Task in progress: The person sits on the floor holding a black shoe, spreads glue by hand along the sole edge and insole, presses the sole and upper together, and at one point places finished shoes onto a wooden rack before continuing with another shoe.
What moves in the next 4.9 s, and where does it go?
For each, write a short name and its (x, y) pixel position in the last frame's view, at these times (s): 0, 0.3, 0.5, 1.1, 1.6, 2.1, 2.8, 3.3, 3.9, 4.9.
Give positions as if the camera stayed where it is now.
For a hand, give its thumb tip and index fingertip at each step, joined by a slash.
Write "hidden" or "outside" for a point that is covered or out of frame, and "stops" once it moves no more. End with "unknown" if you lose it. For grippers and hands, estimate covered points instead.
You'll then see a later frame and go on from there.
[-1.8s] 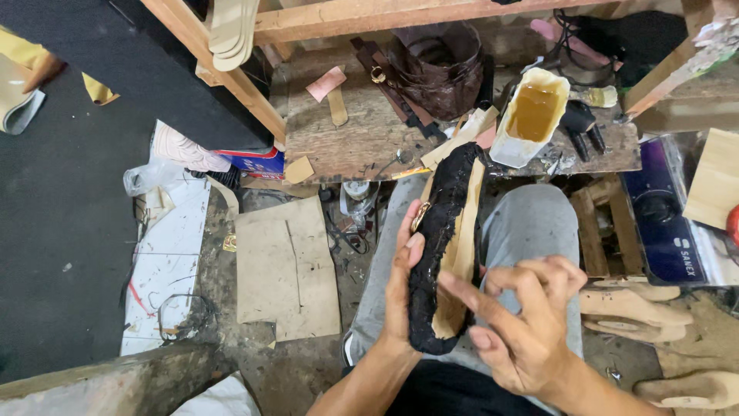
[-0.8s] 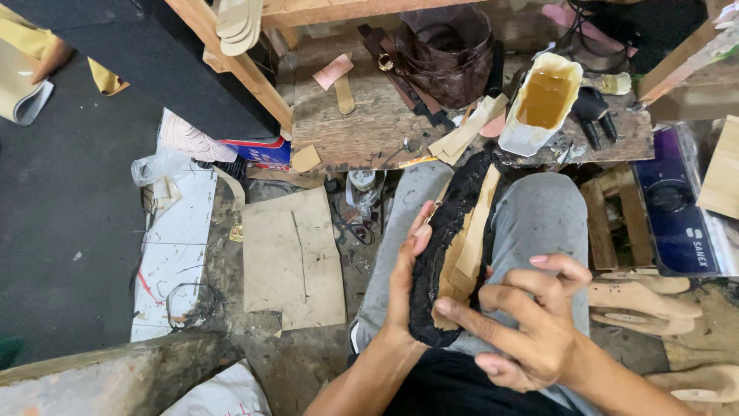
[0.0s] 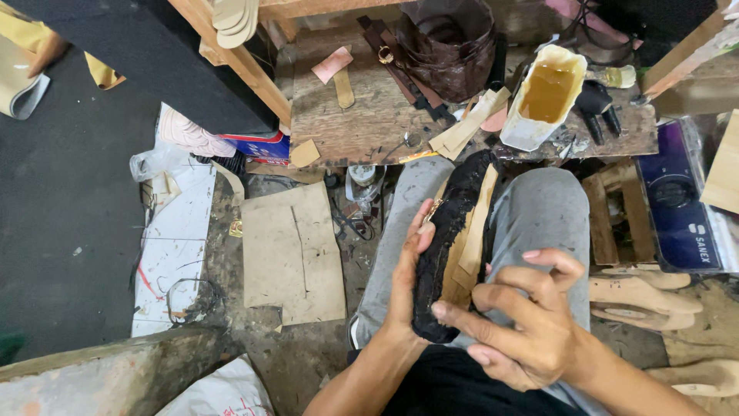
black shoe with tan insole: (455, 246) (456, 246) (456, 247) (456, 247) (454, 247) (454, 247) (470, 242) (468, 245) (479, 235) (448, 222)
left hand: (419, 231)/(433, 201) (414, 228)/(432, 198) (413, 230)/(432, 201) (417, 231)/(432, 201) (421, 234)/(430, 198) (415, 242)/(427, 196) (420, 259)/(447, 189) (421, 260)/(445, 193) (471, 298)/(457, 195) (479, 254)/(426, 202)
right hand: (465, 345)/(441, 304) (468, 324)/(449, 286) (467, 326)/(445, 289) (474, 305)/(450, 269) (475, 295)/(456, 261) (477, 281)/(459, 248) (495, 300)/(478, 257) (493, 292)/(479, 255) (670, 186)/(604, 148) (544, 133)/(548, 140)

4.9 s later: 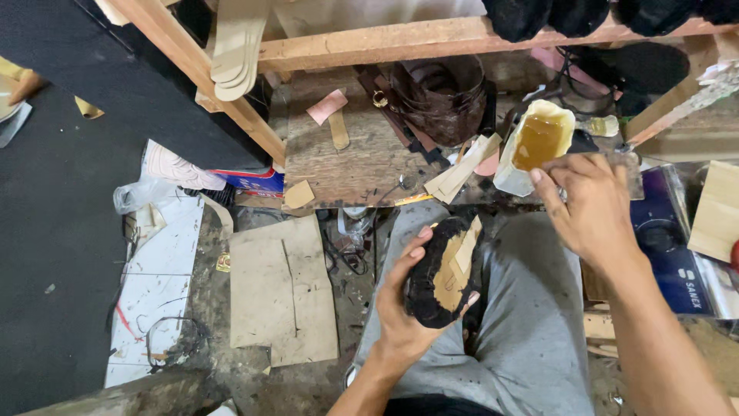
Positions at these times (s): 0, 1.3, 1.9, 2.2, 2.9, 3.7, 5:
black shoe with tan insole: (445, 270) (466, 285) (465, 286) (463, 286) (464, 290) (466, 297) (456, 290)
left hand: (475, 302)/(423, 252) (483, 311)/(444, 276) (485, 314)/(446, 275) (486, 316)/(447, 274) (484, 314)/(446, 274) (491, 332)/(446, 268) (478, 332)/(426, 251)
right hand: (533, 180)/(537, 185) (541, 375)/(479, 308) (529, 391)/(478, 322) (525, 387)/(479, 321) (501, 379)/(474, 327) (489, 367)/(472, 320) (569, 309)/(526, 279)

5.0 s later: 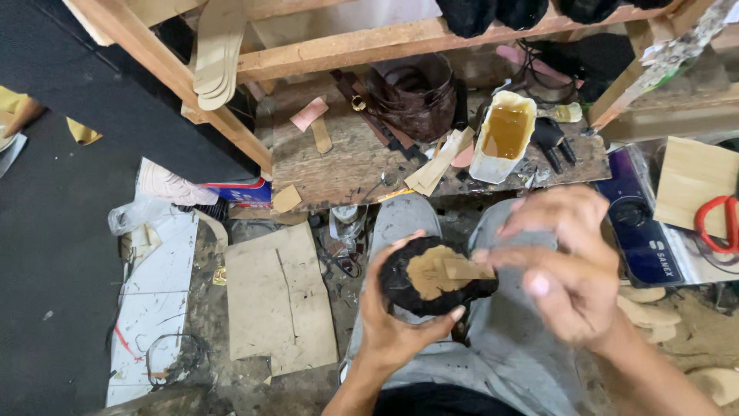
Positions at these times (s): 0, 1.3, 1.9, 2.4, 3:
black shoe with tan insole: (436, 275) (454, 282) (451, 288) stops
left hand: (460, 314)/(405, 240) (477, 322)/(423, 253) (479, 330)/(424, 257) (475, 332)/(425, 253) (480, 335)/(428, 247)
right hand: (531, 276)/(493, 254) (494, 343)/(454, 283) (467, 334)/(448, 284) (471, 335)/(452, 285) (465, 333)/(449, 287)

